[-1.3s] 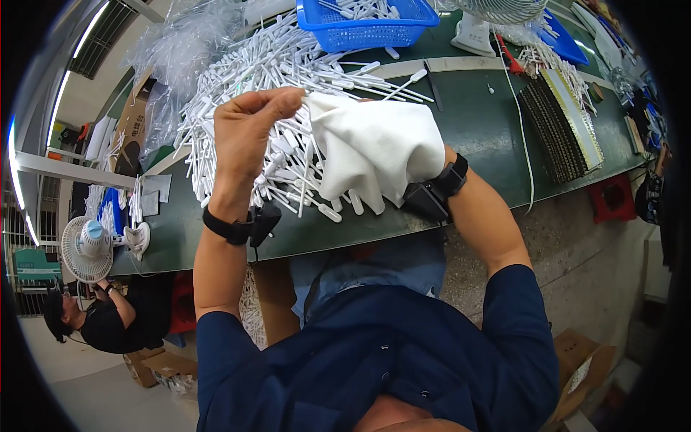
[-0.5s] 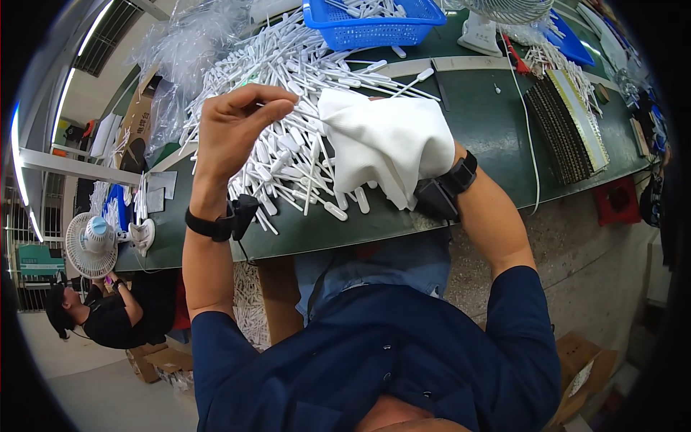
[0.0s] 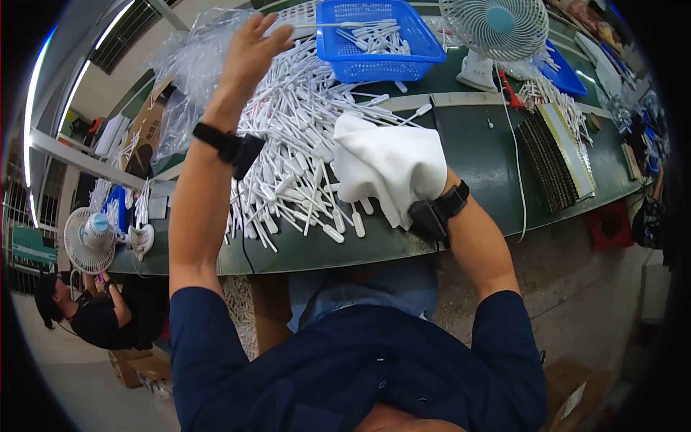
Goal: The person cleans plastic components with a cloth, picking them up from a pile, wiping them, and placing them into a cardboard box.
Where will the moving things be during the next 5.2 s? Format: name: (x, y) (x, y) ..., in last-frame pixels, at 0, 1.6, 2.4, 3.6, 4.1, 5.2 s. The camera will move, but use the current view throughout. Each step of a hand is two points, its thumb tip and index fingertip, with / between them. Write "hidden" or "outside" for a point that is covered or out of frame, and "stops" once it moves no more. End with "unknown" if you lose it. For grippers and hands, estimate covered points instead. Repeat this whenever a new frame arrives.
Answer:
white plastic stick: hidden (316, 114) (337, 138) (306, 127) (321, 135) (315, 123)
left hand: (284, 25)/(276, 20) (303, 107)/(306, 117) (330, 139)/(334, 138) (272, 112)/(275, 106) (292, 120)/(295, 116) (275, 115)/(281, 108)

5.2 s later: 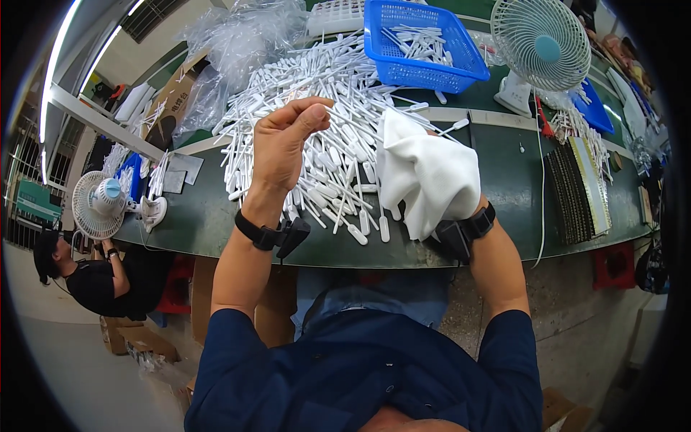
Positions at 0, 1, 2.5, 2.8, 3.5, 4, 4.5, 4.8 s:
white cloth: (428, 175) (428, 155) (425, 173) (419, 178) (420, 180) (419, 181) stops
white plastic stick: hidden (370, 188) (361, 143) (367, 154) stops
left hand: (315, 109)/(322, 103) (354, 184)/(344, 177) (332, 131)/(333, 121) (355, 144)/(357, 140) (339, 133)/(344, 133) (349, 137)/(350, 142) (358, 143)/(357, 149) (365, 149)/(365, 152)
right hand: (412, 168)/(399, 142) (416, 120)/(398, 127) (409, 173)/(397, 146) (410, 168)/(389, 145) (405, 175)/(389, 155) (413, 167)/(392, 148) stops

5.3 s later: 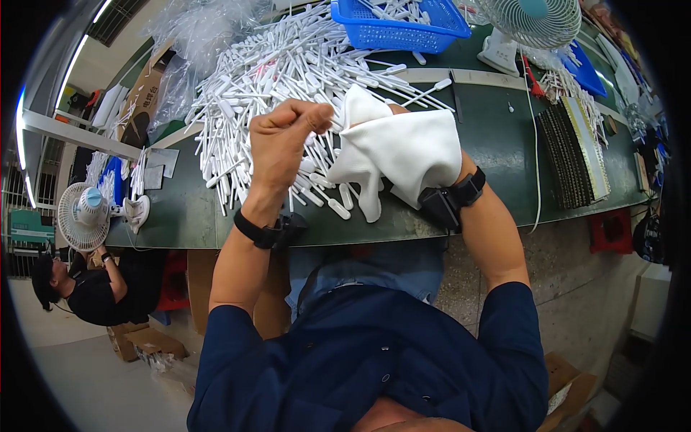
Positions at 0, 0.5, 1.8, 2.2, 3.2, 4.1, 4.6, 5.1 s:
white plastic stick: (338, 125) (314, 115) (316, 109) (313, 112) (314, 113) (125, 100) (188, 142) (181, 145)
left hand: (325, 110)/(326, 113) (271, 91)/(276, 89) (274, 91)/(280, 85) (271, 94)/(280, 88) (291, 109)/(299, 107) (116, 106)/(116, 106) (179, 145)/(174, 141) (170, 152)/(172, 150)
right hand: (387, 133)/(365, 115) (391, 144)/(372, 115) (382, 145)/(366, 119) (378, 142)/(360, 113) (375, 146)/(367, 118) (397, 140)/(393, 113) (407, 137)/(404, 116) (406, 143)/(404, 116)

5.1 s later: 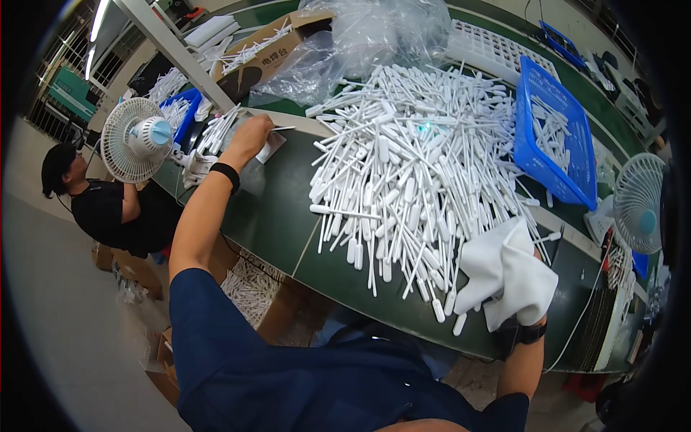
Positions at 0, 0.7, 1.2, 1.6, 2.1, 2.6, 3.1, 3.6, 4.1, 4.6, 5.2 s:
white cloth: (507, 271) (516, 273) (510, 269) (507, 269) (510, 277) (510, 277) (510, 275) (511, 274) (514, 273) (521, 271) (503, 289)
white plastic stick: (281, 129) (254, 105) (254, 105) (247, 92) (237, 73) (229, 56) hidden hidden hidden hidden hidden
white plastic stick: hidden hidden hidden hidden hidden hidden hidden hidden hidden (508, 247) (478, 262)
left hand: (265, 129)/(267, 128) (296, 125)/(294, 122) (301, 123)/(302, 120) (252, 114)/(253, 114) (222, 64)/(226, 63) (204, 66)/(213, 62) (313, 111)/(300, 108) (358, 173)/(350, 171) (344, 144)/(339, 149) (472, 238)/(460, 249) (470, 256)/(456, 264)
right hand: (505, 273)/(516, 249) (521, 268)/(527, 250) (508, 262)/(517, 239) (511, 263)/(516, 243) (520, 268)/(523, 255) (521, 269)/(524, 258) (512, 268)/(516, 254) (502, 268)/(503, 245) (501, 272)/(499, 253) (516, 266)/(521, 244) (487, 286)/(487, 272)

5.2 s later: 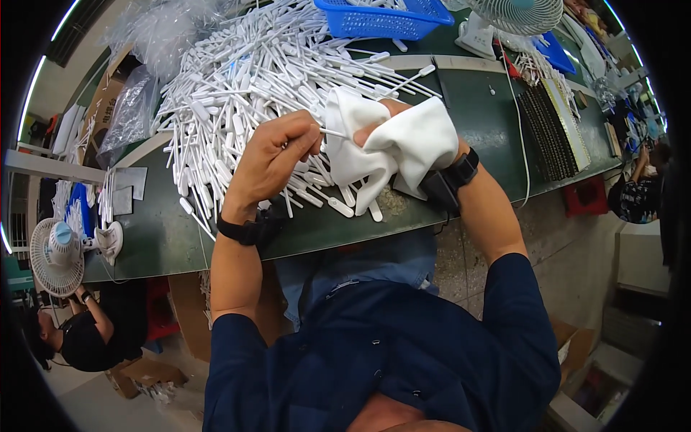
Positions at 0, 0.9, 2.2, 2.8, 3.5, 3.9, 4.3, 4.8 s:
white cloth: (393, 143) (393, 147) (395, 143) (398, 143) (405, 130) (416, 40) (407, 79) (413, 97)
white plastic stick: (337, 134) (336, 138) (317, 122) (322, 121) (317, 107) hidden hidden hidden
left hand: (317, 132)/(312, 150) (312, 122)/(307, 145) (266, 103)/(275, 121) (265, 104)/(277, 117) (256, 100)/(266, 112) (258, 98)/(264, 108) (280, 123)/(281, 143) (353, 155)/(342, 139)
right hand: (371, 151)/(362, 138) (356, 140)/(355, 142) (389, 153)/(367, 137) (382, 143)/(365, 121) (373, 110)/(355, 109) (391, 28)/(382, 15) (387, 88)/(381, 54) (361, 126)/(358, 105)

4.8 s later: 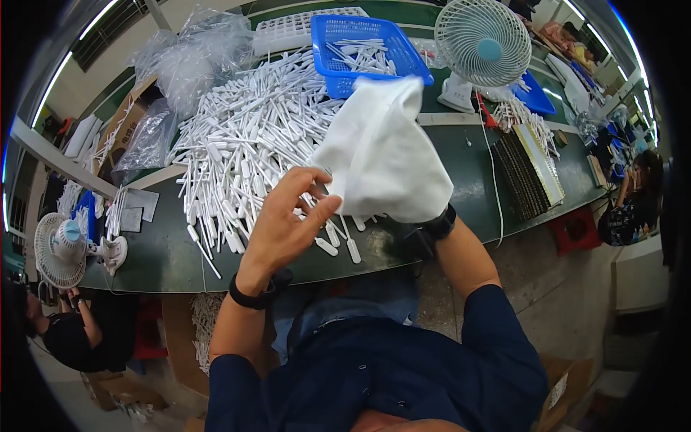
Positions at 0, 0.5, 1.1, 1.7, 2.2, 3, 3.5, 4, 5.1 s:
white cloth: (382, 153) (361, 138) (306, 237) (387, 289) (415, 314) (433, 269) (434, 195) (363, 169) (386, 182)
white plastic stick: hidden hidden hidden (346, 240) (346, 240) (344, 224) (348, 163) (352, 98) (354, 107)
left hand: (334, 201)/(327, 188) (287, 183)/(293, 150) (234, 234)/(259, 189) (381, 300)/(374, 268) (365, 286)/(385, 286) (365, 243)/(350, 240) (343, 234)/(337, 234) (355, 165)/(357, 169) (345, 174)/(346, 189)
right hand: (341, 177)/(338, 160) (344, 185)/(374, 111) (378, 218)/(336, 207) (410, 271)/(377, 268) (465, 279)/(430, 283) (440, 260)/(462, 214) (445, 183)/(441, 151) (350, 159)/(347, 131) (371, 168)/(352, 154)

